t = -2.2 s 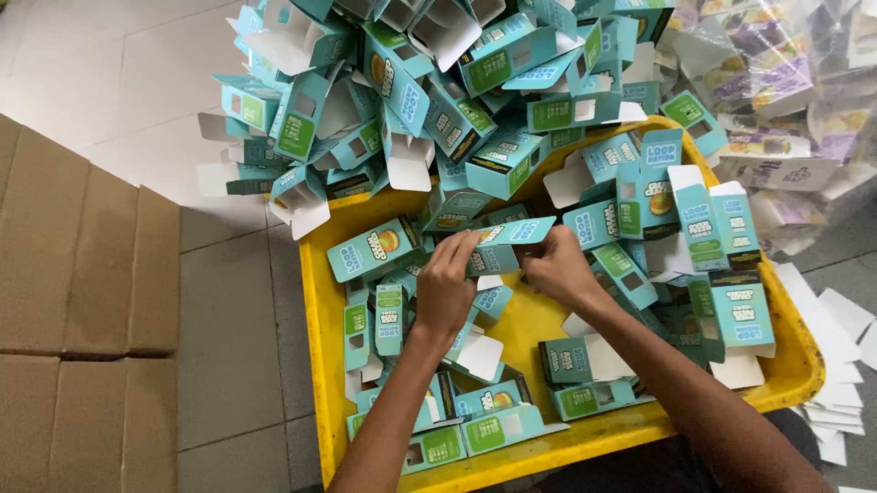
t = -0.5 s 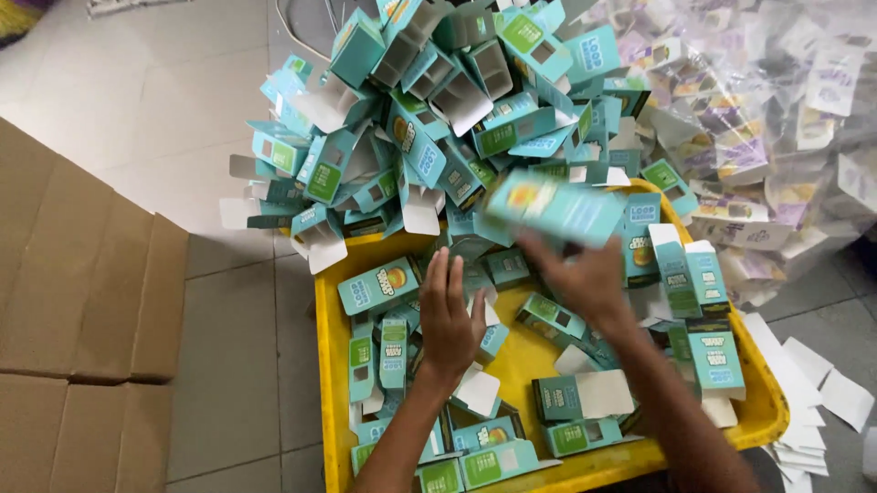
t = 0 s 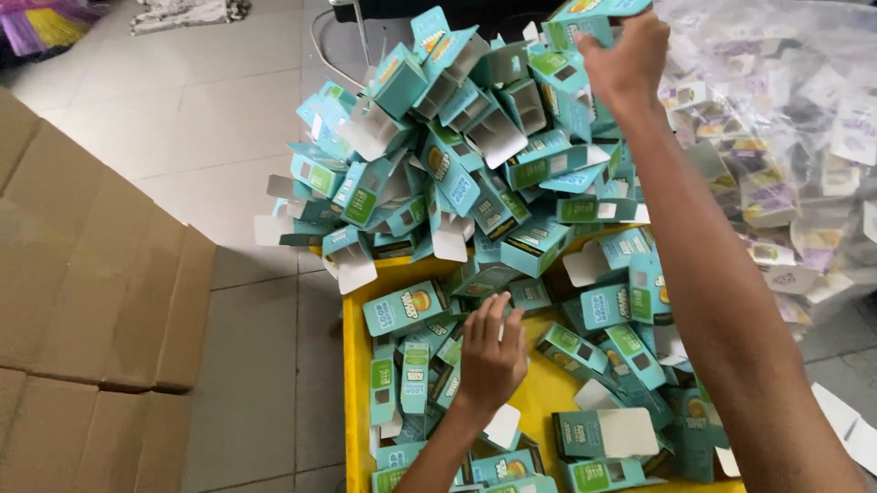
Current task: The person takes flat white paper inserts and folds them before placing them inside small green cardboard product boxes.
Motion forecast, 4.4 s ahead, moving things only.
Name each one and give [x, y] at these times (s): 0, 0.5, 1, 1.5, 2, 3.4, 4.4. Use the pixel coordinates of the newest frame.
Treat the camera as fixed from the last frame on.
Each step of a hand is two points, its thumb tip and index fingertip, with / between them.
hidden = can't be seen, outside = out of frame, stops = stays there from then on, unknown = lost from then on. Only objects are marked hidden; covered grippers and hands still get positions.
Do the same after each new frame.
teal cracker box: [592, 19] [575, 13] [595, 126] stops
teal cracker box: hidden hidden [630, 148] [630, 148] [676, 183] hidden hidden
left hand: [518, 328]/[519, 308] [513, 327]/[514, 313] [518, 346]/[508, 319] [523, 365]/[519, 336] [517, 370]/[515, 348] [532, 384]/[528, 349] [530, 395]/[528, 360]
right hand: [583, 34]/[606, 18] [569, 32]/[599, 34] [761, 211]/[754, 196] [684, 281]/[725, 255] [695, 208]/[700, 188] [802, 135]/[811, 156] [812, 445]/[825, 445]

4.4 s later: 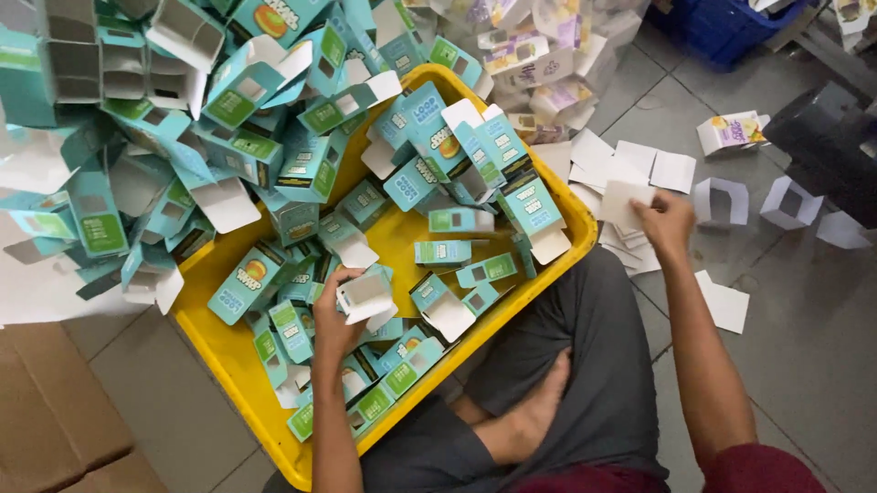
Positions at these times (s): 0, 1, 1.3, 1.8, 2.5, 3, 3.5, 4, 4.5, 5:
teal cracker box: [364, 296] [346, 293] [346, 296] [356, 293] [360, 293] [370, 297] [346, 291] [331, 281] [333, 262] [324, 265]
white paper insert: [626, 204] [338, 253] [324, 259] [340, 259] [339, 244] [343, 248] [328, 257] [347, 227] [365, 238] [361, 270]
left hand: [382, 302]/[364, 274] [356, 307]/[334, 262] [359, 315]/[337, 263] [358, 313]/[348, 286] [372, 310]/[360, 278] [374, 314]/[369, 280] [335, 305]/[337, 292] [313, 301]/[314, 275] [320, 281]/[314, 260] [303, 277]/[298, 258]
right hand: [638, 204]/[648, 198] [347, 240]/[346, 228] [334, 248]/[332, 246] [342, 262]/[326, 232] [342, 237]/[339, 231] [342, 249]/[335, 239] [332, 261]/[318, 247] [354, 235]/[344, 224] [356, 255]/[355, 252] [359, 268]/[351, 268]

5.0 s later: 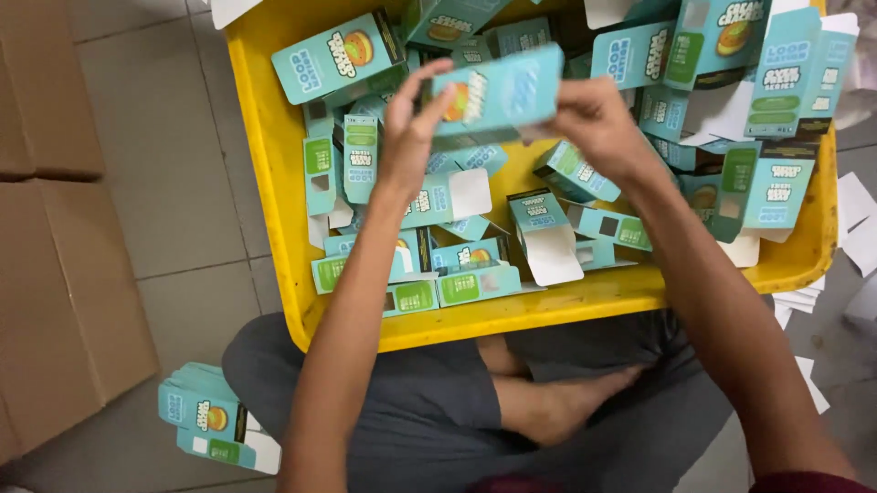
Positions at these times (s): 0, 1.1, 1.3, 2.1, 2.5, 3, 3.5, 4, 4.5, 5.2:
teal cracker box: [491, 96] [498, 119] [496, 114] [496, 96] outside hidden hidden hidden hidden hidden
white paper insert: hidden hidden hidden hidden hidden hidden hidden [824, 241] [828, 248] [580, 156]
left hand: [455, 95]/[455, 64] [465, 97]/[474, 72] [458, 91]/[463, 66] [456, 83]/[460, 55] [460, 93]/[445, 62] [467, 88]/[472, 72] [497, 131]/[480, 94] [500, 130]/[481, 99] [504, 129]/[488, 98] [554, 153]/[563, 128]
right hand: [540, 129]/[521, 122] [514, 143]/[526, 149] [513, 146]/[525, 181] [486, 149]/[503, 148] outside outside [818, 262]/[855, 265] [795, 244]/[823, 254] [812, 269]/[851, 264] [594, 204]/[634, 100]

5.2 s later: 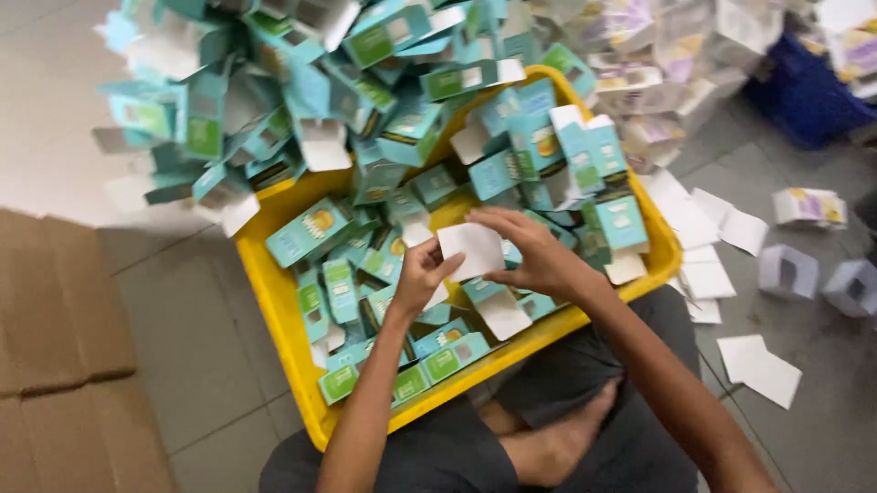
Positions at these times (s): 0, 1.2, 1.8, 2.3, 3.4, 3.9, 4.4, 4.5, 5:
teal cracker box: [418, 299] [418, 299] [418, 299] [418, 299] [418, 299] [395, 285] [376, 236] [374, 233] [370, 227]
white paper insert: [470, 251] [418, 228] [425, 231] [435, 229] [446, 215] [447, 235] [435, 273] [433, 279] [430, 279]
left hand: [458, 254]/[460, 237] [436, 239]/[425, 257] [429, 235]/[418, 233] [426, 242]/[418, 217] [408, 294]/[383, 264] [391, 316]/[381, 272] [392, 263]/[367, 231] stops
right hand: [486, 276]/[472, 212] [434, 236]/[431, 225] [434, 236]/[435, 223] [432, 239]/[429, 233] [446, 209]/[448, 183] [445, 235]/[441, 227] [442, 263]/[429, 250] [440, 282]/[424, 257] [443, 294]/[420, 268]

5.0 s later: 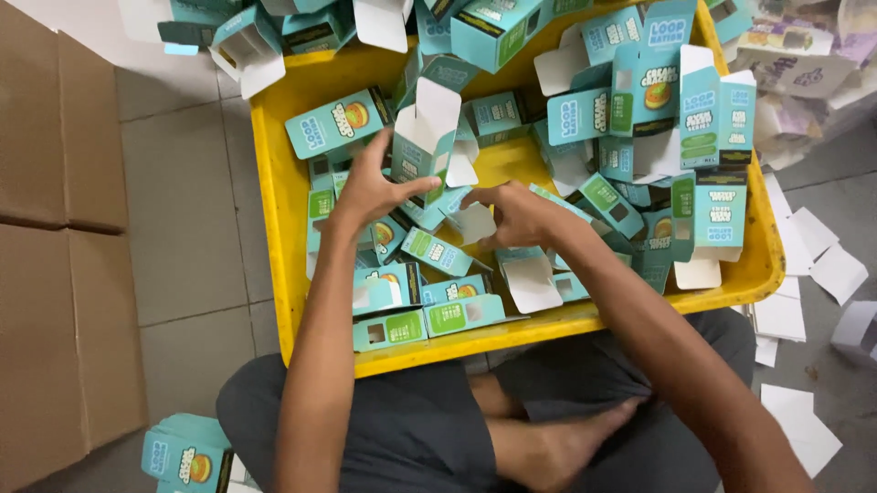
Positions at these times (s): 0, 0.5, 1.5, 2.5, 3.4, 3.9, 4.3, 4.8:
teal cracker box: [423, 140] [457, 162] [474, 158] [478, 162] [481, 164] [482, 171] [491, 168] [483, 162]
white paper insert: [473, 222] [485, 158] hidden hidden hidden hidden hidden hidden
left hand: [438, 184]/[413, 137] [474, 206]/[446, 147] [479, 190]/[469, 153] [494, 187]/[498, 144] [483, 188]/[492, 142] [485, 199]/[498, 153] [481, 192]/[492, 149] [477, 185]/[485, 141]
right hand: [483, 243]/[465, 207] [496, 163]/[486, 147] [498, 178]/[487, 173] [502, 182]/[502, 193] [485, 183]/[486, 188] [499, 197]/[503, 200] [481, 196]/[485, 199] [478, 186]/[470, 213]

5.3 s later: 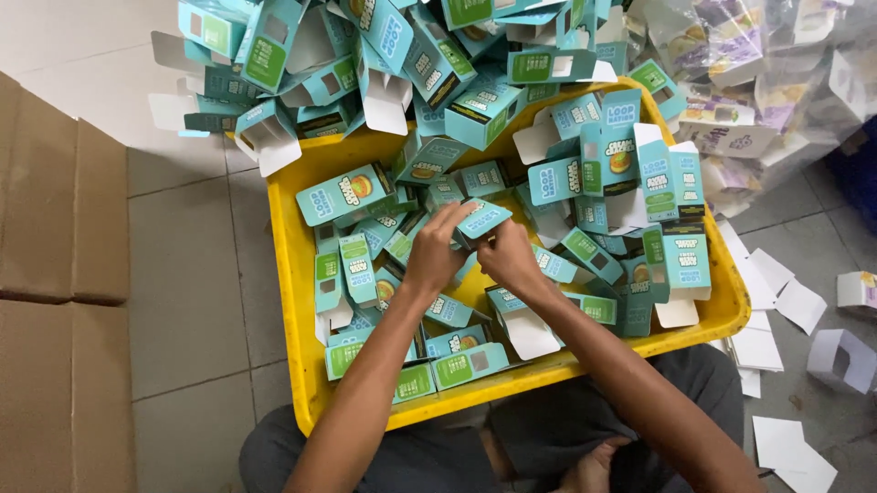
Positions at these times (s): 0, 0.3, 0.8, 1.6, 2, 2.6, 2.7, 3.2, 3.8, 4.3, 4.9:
teal cracker box: [478, 223] [475, 212] [483, 219] [488, 220] outside hidden hidden hidden hidden hidden hidden
white paper insert: hidden hidden hidden hidden hidden hidden hidden [761, 336] [740, 338] [750, 351] [753, 352]
teal cracker box: [450, 199] [450, 199] [450, 199] [450, 199] [450, 199] [450, 199] [450, 199] [450, 199] [450, 199] [453, 234] [482, 187]
teal cracker box: hidden hidden hidden hidden hidden hidden hidden [462, 265] [462, 265] [462, 265] [493, 268]
left hand: [478, 240]/[477, 200] [473, 232]/[465, 185] [469, 237]/[469, 193] [472, 232]/[471, 197] [514, 249]/[482, 197] [485, 251]/[475, 219] [485, 259]/[475, 228] [474, 260]/[474, 237] [484, 268]/[463, 241] [438, 242]/[435, 223] [486, 279]/[472, 277]
right hand: [487, 234]/[481, 226] [484, 234]/[476, 230] [470, 256]/[490, 268] [470, 246]/[491, 245] [606, 0]/outside [695, 370]/[713, 348] [700, 392]/[727, 367] [741, 334]/[780, 331] [714, 339]/[747, 349] [727, 354]/[771, 355] [746, 360]/[772, 363]

